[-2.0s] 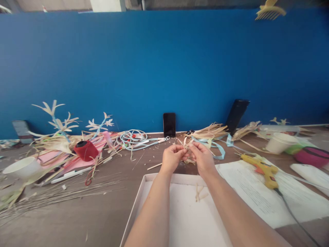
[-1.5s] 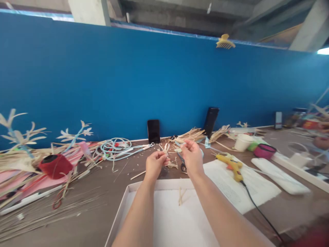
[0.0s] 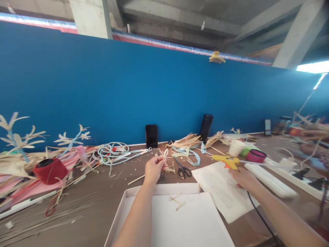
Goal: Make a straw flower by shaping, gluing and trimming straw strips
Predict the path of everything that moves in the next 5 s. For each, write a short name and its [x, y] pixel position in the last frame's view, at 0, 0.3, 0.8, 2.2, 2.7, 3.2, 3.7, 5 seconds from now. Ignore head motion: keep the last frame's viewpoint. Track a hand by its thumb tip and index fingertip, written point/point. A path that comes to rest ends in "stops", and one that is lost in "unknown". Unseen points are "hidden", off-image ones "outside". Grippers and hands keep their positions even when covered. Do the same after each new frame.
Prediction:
yellow hot glue gun: [228, 162] [227, 146] hidden [185, 158] [184, 158] [184, 159] [185, 159] [197, 157]
right hand: [227, 168]/[232, 175] [222, 157]/[225, 156] unknown

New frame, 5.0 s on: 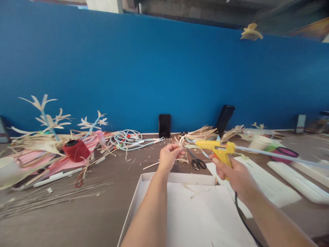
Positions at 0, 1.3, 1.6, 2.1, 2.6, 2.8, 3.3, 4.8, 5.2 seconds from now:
yellow hot glue gun: [219, 149] [249, 166] stops
right hand: [213, 159]/[212, 162] [199, 135]/[197, 136] [183, 140]/[180, 141] [184, 142]/[183, 145] stops

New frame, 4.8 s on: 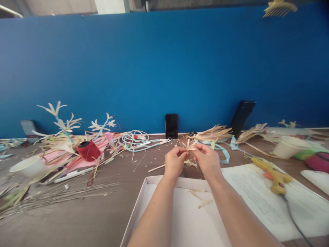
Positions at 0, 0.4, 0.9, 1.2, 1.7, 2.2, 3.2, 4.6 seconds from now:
right hand: [191, 146]/[191, 148] [191, 146]/[190, 148] [190, 147]/[189, 148] [191, 146]/[190, 147] [200, 139]/[191, 144] [191, 146]/[191, 151] [191, 147]/[193, 157] [185, 151]/[183, 152]

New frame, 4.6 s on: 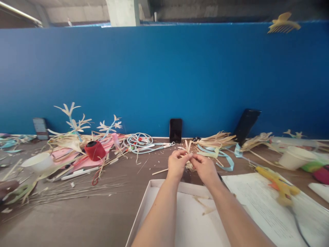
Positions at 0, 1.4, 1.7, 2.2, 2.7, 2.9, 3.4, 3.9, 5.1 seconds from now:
small straw flower: [188, 150] [197, 157] stops
left hand: [191, 154]/[188, 153] [201, 161]/[197, 161] stops
right hand: [190, 156]/[187, 157] [200, 154]/[199, 155] stops

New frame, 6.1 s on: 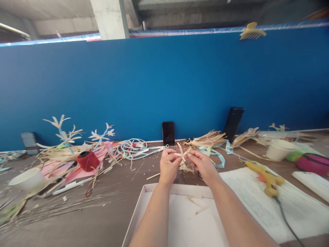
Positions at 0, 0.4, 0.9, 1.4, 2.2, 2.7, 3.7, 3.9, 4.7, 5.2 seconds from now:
small straw flower: [182, 154] [181, 153] [183, 153] [176, 150] [171, 152] [170, 151] [171, 151] [167, 148] [172, 152] [168, 150]
short straw strip: [194, 202] [194, 202] [194, 202] [194, 202] [194, 202] [195, 190] [196, 168] [185, 157] [177, 166] [175, 166]
left hand: [182, 157]/[183, 157] [181, 156]/[182, 156] [183, 156]/[184, 155] [178, 154]/[178, 154] [173, 154]/[174, 154] [172, 154]/[174, 154] [173, 154]/[173, 154] [172, 152]/[172, 153] [177, 156]/[175, 157] [173, 151]/[171, 152]
right hand: [187, 154]/[185, 154] [180, 160]/[177, 157] [183, 158]/[179, 156] [185, 155]/[184, 149] [206, 202]/[206, 208] [205, 199]/[204, 203] [200, 182]/[200, 183] [187, 163]/[190, 165] [186, 168]/[186, 167] [179, 160]/[180, 156]

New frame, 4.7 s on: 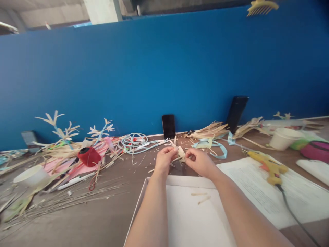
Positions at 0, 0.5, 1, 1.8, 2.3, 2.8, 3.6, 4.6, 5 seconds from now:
small straw flower: [173, 145] [169, 143] [175, 143] [180, 146] [183, 145] [184, 145] [176, 143] [184, 145] [184, 145]
short straw strip: [178, 158] [177, 159] [180, 157] [186, 148] [188, 146] stops
left hand: [178, 148]/[176, 149] [174, 144]/[172, 145] [179, 146]/[178, 146] [180, 147]/[181, 147] [180, 149]/[183, 147] [181, 149]/[184, 147] [181, 146]/[179, 145] [184, 148]/[185, 147] [182, 148]/[184, 147]
right hand: [187, 160]/[187, 160] [180, 152]/[181, 148] [184, 148]/[183, 147] [190, 144]/[190, 147] [192, 143]/[191, 146] stops

